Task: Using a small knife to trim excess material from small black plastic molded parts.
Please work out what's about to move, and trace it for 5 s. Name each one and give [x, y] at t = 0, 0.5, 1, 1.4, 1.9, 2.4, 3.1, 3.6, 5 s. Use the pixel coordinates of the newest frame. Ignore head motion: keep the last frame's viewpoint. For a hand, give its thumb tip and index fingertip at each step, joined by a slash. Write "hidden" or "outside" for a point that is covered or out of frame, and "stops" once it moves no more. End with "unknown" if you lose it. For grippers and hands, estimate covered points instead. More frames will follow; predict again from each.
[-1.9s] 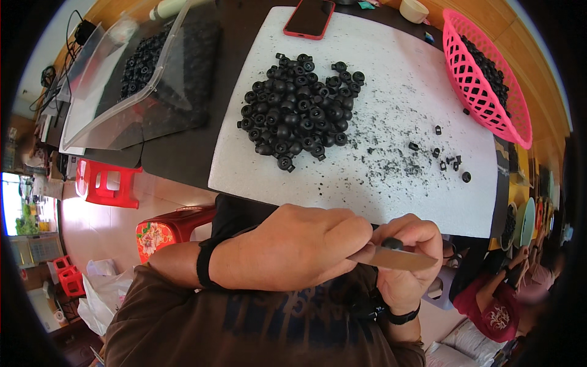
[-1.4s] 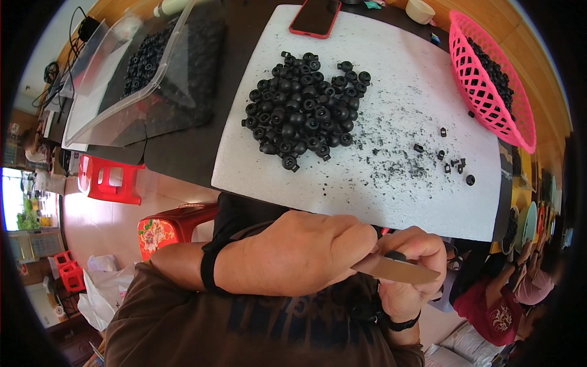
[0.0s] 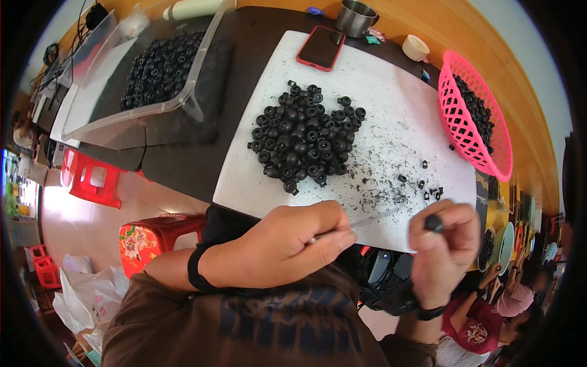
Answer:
small knife: [353, 226] [378, 273] [381, 271] [374, 252] [340, 236] [324, 234] [336, 226] [365, 265] [368, 255]
round black plastic part: [433, 223] [393, 259] [391, 263] [429, 279] hidden hidden hidden hidden hidden
round black plastic part: [360, 113] [360, 113] [360, 113] [360, 113] [360, 113] [358, 113] [379, 192] [366, 254] [377, 292]
left hand: [342, 240]/[338, 243] [361, 271]/[353, 260] [361, 271]/[354, 259] [353, 262]/[348, 252] [325, 248]/[319, 240] [314, 247]/[307, 236] [328, 237]/[322, 233] [347, 266]/[343, 257] [347, 259]/[345, 248]
right hand: [420, 239]/[441, 221] [373, 270]/[400, 256] [370, 279]/[400, 261] [409, 289]/[433, 271] [446, 125]/[454, 103] [367, 115]/[365, 111] [384, 200]/[384, 185] [359, 271]/[369, 245] [360, 314]/[372, 287]

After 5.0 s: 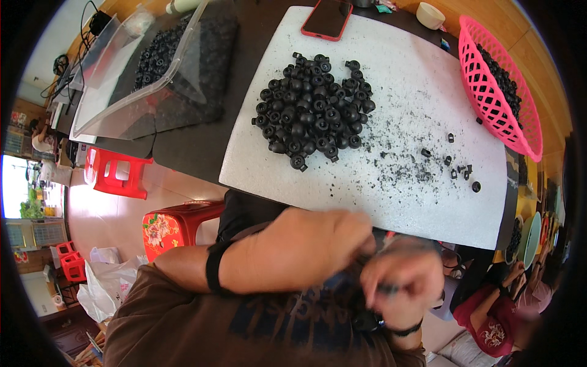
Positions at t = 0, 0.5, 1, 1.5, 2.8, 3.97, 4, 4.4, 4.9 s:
small knife: [385, 240] [393, 253] [393, 269] [352, 215] hidden [231, 197] [219, 148] [262, 102] [232, 101]
round black plastic part: [389, 288] [420, 270] [415, 260] [543, 134] hidden hidden hidden hidden hidden
left hand: [361, 245]/[357, 231] [373, 255]/[370, 242] [370, 261]/[367, 248] [336, 225]/[334, 217] unknown
right hand: [368, 312]/[384, 281] [405, 283]/[425, 253] [392, 281]/[416, 254] [541, 140]/[542, 125] [519, 134]/[520, 133] [486, 187]/[490, 157] [498, 205]/[502, 176] [433, 266]/[441, 241] [453, 212]/[461, 177]

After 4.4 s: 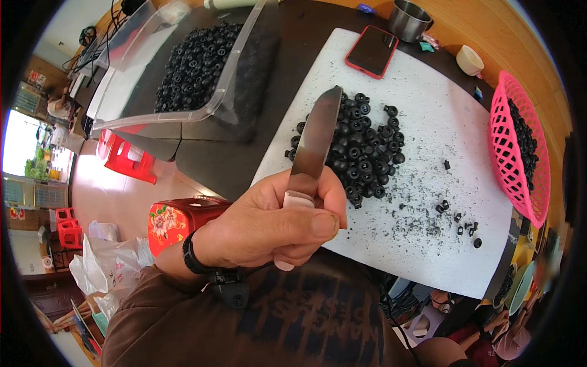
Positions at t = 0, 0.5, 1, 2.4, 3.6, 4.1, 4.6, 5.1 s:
small knife: [310, 161] [276, 144] [284, 141] [401, 207] [412, 234] [438, 237] [439, 229] [420, 281]
round black plastic part: [399, 158] [399, 158] [400, 156] [427, 266] [412, 335] [436, 278] [433, 270] [436, 270]
left hand: [322, 224]/[323, 219] [294, 187]/[295, 191] [297, 179]/[303, 184] [392, 245]/[387, 239] [385, 234]/[391, 222] [424, 269]/[410, 262] [429, 259]/[414, 265] [396, 276]/[398, 259]
right hand: [422, 313]/[434, 295] [450, 280]/[464, 255] [403, 168]/[409, 158] [402, 277]/[425, 248] [393, 325]/[426, 305] [412, 289]/[441, 272] [410, 281]/[436, 265] [418, 283]/[442, 269]

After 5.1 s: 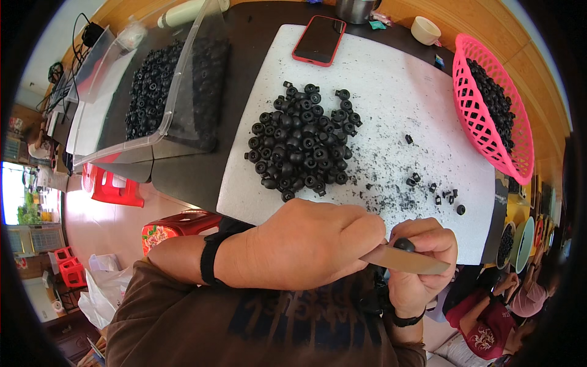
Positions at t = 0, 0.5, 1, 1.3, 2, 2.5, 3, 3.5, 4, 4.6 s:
small knife: [393, 259] [387, 236] [328, 221] [324, 199] [321, 196] [328, 183] [325, 169] [318, 164] [312, 168] [302, 178]
round black plastic part: [404, 246] [397, 276] [515, 145] hidden hidden hidden hidden hidden hidden hidden
round black plastic part: [343, 94] [343, 94] [343, 94] [343, 94] [366, 84] [378, 253] [378, 284] [434, 233] [433, 220] [428, 223]
left hand: [368, 256]/[364, 240] [364, 242]/[358, 232] [326, 230]/[319, 228] [321, 221]/[313, 220] [319, 217]/[312, 223] [329, 208]/[330, 206] [331, 195]/[329, 191] [326, 190]/[323, 187] [323, 195]/[319, 190] [319, 203]/[313, 196]
right hand: [388, 261]/[415, 243] [373, 291]/[403, 269] [518, 150]/[533, 137] [379, 124]/[375, 104] [368, 91]/[371, 83] [383, 256]/[380, 235] [386, 275]/[379, 262] [432, 231]/[433, 213] [422, 217]/[432, 210] [417, 222]/[427, 215]

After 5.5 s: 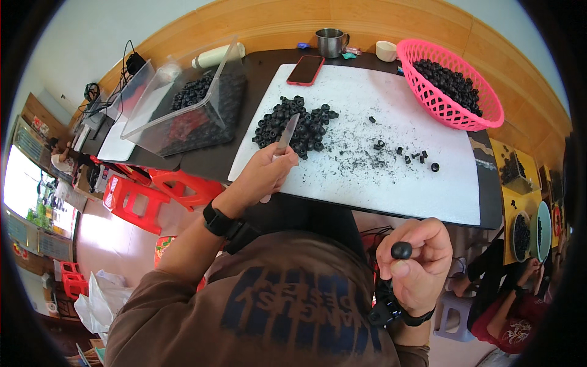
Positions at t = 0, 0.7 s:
small knife: [284, 141] [388, 210]
round black plastic part: [401, 250] [403, 198]
left hand: [297, 156]/[295, 161] [357, 215]/[362, 193]
right hand: [391, 265]/[407, 240] [394, 221]/[407, 195]

